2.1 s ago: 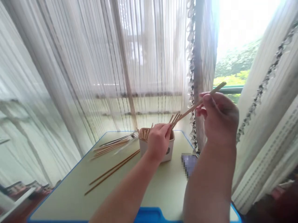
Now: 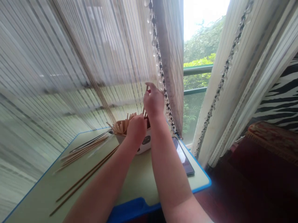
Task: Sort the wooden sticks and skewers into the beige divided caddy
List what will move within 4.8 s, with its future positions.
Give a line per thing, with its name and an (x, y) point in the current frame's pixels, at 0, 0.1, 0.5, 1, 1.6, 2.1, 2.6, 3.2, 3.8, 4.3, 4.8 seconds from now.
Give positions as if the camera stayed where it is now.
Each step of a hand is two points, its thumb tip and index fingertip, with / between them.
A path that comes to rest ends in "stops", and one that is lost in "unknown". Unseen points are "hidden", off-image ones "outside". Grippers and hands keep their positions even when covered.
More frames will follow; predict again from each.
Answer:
long flat wooden stick: (91, 171) (91, 171) (91, 171) (91, 171) (88, 171) (86, 157) (70, 161) (68, 147) (107, 94) (153, 91) (144, 99)
left hand: (145, 119)/(145, 121) (145, 119)/(144, 121) (147, 121)/(145, 123) (101, 143)/(102, 140) (94, 168)/(95, 166) (81, 160)/(84, 159) (42, 177)/(34, 164) (56, 168)/(63, 159) (104, 133)/(108, 126) (143, 120)/(147, 113) (144, 123)/(145, 114)
right hand: (150, 93)/(147, 83) (149, 94)/(145, 88) (148, 95)/(147, 95) (132, 91)/(134, 89) (83, 177)/(83, 173) (91, 161)/(93, 152) (85, 156)/(93, 155) (57, 149)/(78, 147) (83, 95)/(96, 98) (154, 82)/(152, 85) (142, 92)/(142, 92)

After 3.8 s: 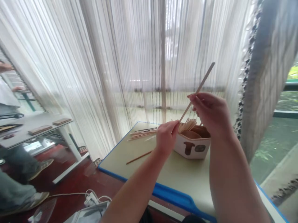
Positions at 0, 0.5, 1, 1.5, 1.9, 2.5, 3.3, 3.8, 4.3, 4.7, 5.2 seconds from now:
long flat wooden stick: (194, 98) (224, 103) (206, 108) (201, 119) (203, 119) (205, 122) (206, 122) hidden hidden hidden hidden
long flat wooden stick: (147, 154) (147, 154) (147, 154) (147, 154) (147, 154) (147, 154) (147, 154) (147, 154) (145, 150) (142, 143) (142, 148)
left hand: (178, 125)/(180, 121) (207, 125)/(212, 121) (205, 130)/(207, 122) (206, 130)/(208, 125) (206, 130)/(207, 127) (209, 131)/(211, 130) (210, 132)/(212, 131) (183, 132)/(185, 132) (146, 149)/(146, 150) (141, 143)/(143, 139) (133, 137)/(139, 137)
right hand: (191, 96)/(188, 99) (238, 94)/(230, 96) (213, 101)/(211, 101) (214, 105)/(214, 97) (215, 105)/(213, 101) (215, 107)/(213, 107) (217, 108)/(215, 107) (214, 109)/(214, 110) (156, 131)/(155, 126) (149, 144)/(151, 145) (145, 154)/(151, 156)

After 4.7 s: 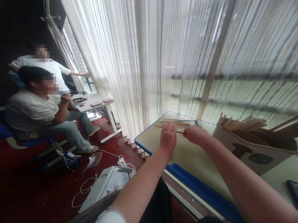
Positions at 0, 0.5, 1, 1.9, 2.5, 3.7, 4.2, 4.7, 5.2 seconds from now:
long flat wooden stick: (177, 131) (177, 137) (177, 125) (193, 122) outside (292, 120) (290, 121) (285, 123) hidden
left hand: (176, 131)/(178, 128) (169, 124)/(174, 125) (165, 127)/(159, 122) (185, 133)/(187, 130) (259, 120)/(261, 117) (282, 120)/(286, 120) (285, 120)/(284, 125) (287, 120)/(281, 123) (195, 117)/(195, 112)
right hand: (184, 135)/(186, 137) (179, 143)/(185, 146) (190, 130)/(189, 130) (193, 117)/(190, 116) outside/(297, 89) outside outside outside (254, 92)/(255, 81)

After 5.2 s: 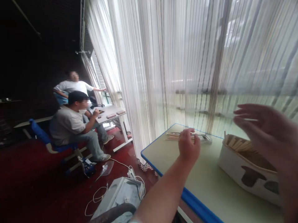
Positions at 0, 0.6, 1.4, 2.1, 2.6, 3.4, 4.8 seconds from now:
thin pale wooden stick: hidden hidden hidden hidden hidden (182, 148) (201, 142)
bunch of pale wooden skewers: (177, 138) (177, 138) (180, 137) (180, 138) (180, 142) (180, 143) (178, 145)
left hand: (193, 135)/(192, 130) (175, 148)/(177, 144) (176, 138)/(174, 134) (180, 141)/(175, 136) (179, 144)/(176, 140) (176, 142)/(175, 141) (197, 145)/(200, 145)
right hand: (234, 120)/(236, 109) (187, 150)/(185, 146) (185, 138)/(185, 137) (185, 136)/(186, 138) (186, 141)/(187, 142) (187, 142)/(188, 143) (210, 140)/(225, 128)

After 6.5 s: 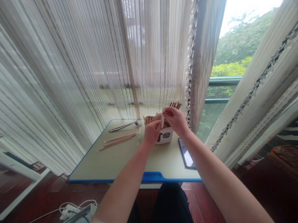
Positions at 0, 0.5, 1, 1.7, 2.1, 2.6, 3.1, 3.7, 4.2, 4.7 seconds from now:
thin pale wooden stick: hidden hidden hidden (122, 142) (123, 142) (131, 131) (163, 115) (167, 120) stops
left hand: (160, 124)/(162, 122) (164, 125)/(165, 123) (164, 125)/(166, 126) (117, 142)/(118, 140) (119, 145)/(119, 142) (130, 134)/(132, 132) (162, 120)/(163, 118) (165, 121)/(166, 121) (164, 125)/(167, 125) (165, 125)/(168, 126)
right hand: (163, 114)/(163, 112) (166, 118)/(166, 115) (166, 121)/(165, 119) (126, 142)/(124, 138) (127, 142)/(128, 142) (133, 129)/(133, 128) (167, 107)/(166, 106) (169, 111)/(167, 105) (169, 114)/(166, 109) (169, 117)/(166, 114)

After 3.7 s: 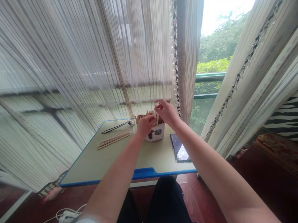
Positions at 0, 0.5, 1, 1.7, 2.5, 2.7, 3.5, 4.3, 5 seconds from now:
thin pale wooden stick: hidden hidden hidden (116, 141) (118, 147) (116, 145) (152, 112) (154, 118) (155, 120)
left hand: (155, 119)/(157, 118) (155, 123)/(157, 123) (156, 122)/(159, 123) (111, 143)/(113, 141) (112, 148)/(113, 148) (111, 146)/(112, 146) (152, 116)/(152, 115) (152, 122)/(155, 123) (153, 124)/(153, 124)
right hand: (157, 109)/(155, 103) (158, 111)/(156, 107) (158, 114)/(156, 112) (121, 141)/(119, 137) (122, 145)/(124, 145) (122, 143)/(122, 143) (152, 103)/(151, 101) (155, 113)/(155, 113) (156, 117)/(155, 109)

